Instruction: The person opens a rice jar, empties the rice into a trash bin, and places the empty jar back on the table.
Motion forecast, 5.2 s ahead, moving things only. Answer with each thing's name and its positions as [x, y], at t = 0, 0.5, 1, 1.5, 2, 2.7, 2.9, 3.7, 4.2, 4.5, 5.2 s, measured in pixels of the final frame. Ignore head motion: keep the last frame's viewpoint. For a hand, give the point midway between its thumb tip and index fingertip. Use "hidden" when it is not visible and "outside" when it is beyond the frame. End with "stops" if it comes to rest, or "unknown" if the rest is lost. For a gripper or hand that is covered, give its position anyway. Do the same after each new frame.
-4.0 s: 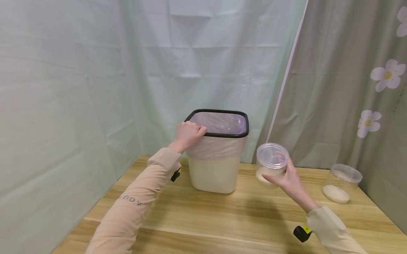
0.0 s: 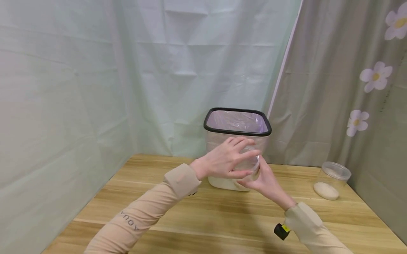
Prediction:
clear round jar lid: [245, 161] [244, 161] [242, 160] [238, 159] [237, 160] [233, 160] [233, 160] [236, 161] [241, 163] [241, 161] [241, 159]
left hand: [249, 163] [250, 166] [247, 162] [244, 156] [240, 154] [237, 152] [237, 153] [236, 156] [248, 170] [247, 168] [248, 161]

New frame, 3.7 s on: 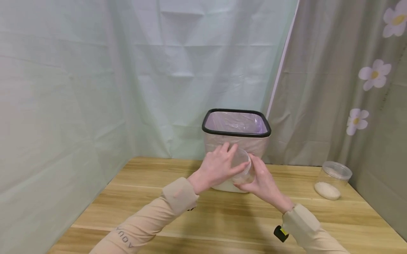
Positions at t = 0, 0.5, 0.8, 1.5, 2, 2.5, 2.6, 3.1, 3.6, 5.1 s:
left hand: [235, 158] [248, 171] [246, 169] [247, 162] [244, 155] [240, 151] [240, 151] [239, 152] [247, 167] [241, 157]

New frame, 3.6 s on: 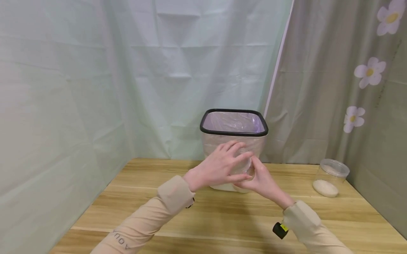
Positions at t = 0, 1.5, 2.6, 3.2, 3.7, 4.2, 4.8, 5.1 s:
left hand: [244, 166] [238, 156] [232, 150] [241, 171] [241, 169] [236, 156] [236, 154] [240, 156]

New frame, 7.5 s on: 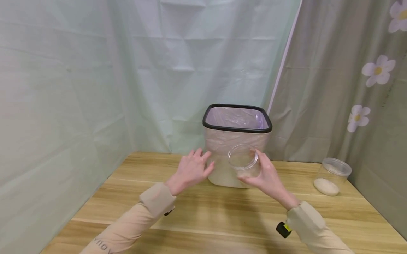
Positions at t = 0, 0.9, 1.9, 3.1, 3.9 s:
clear plastic rice jar: [244, 164] [251, 162] [267, 159] [277, 154] [281, 152]
clear round jar lid: [199, 166] [183, 182] [178, 193] [177, 196] [177, 196]
left hand: [205, 159] [188, 179] [183, 192] [181, 197] [181, 198]
right hand: [239, 164] [245, 163] [259, 158] [269, 153] [274, 150]

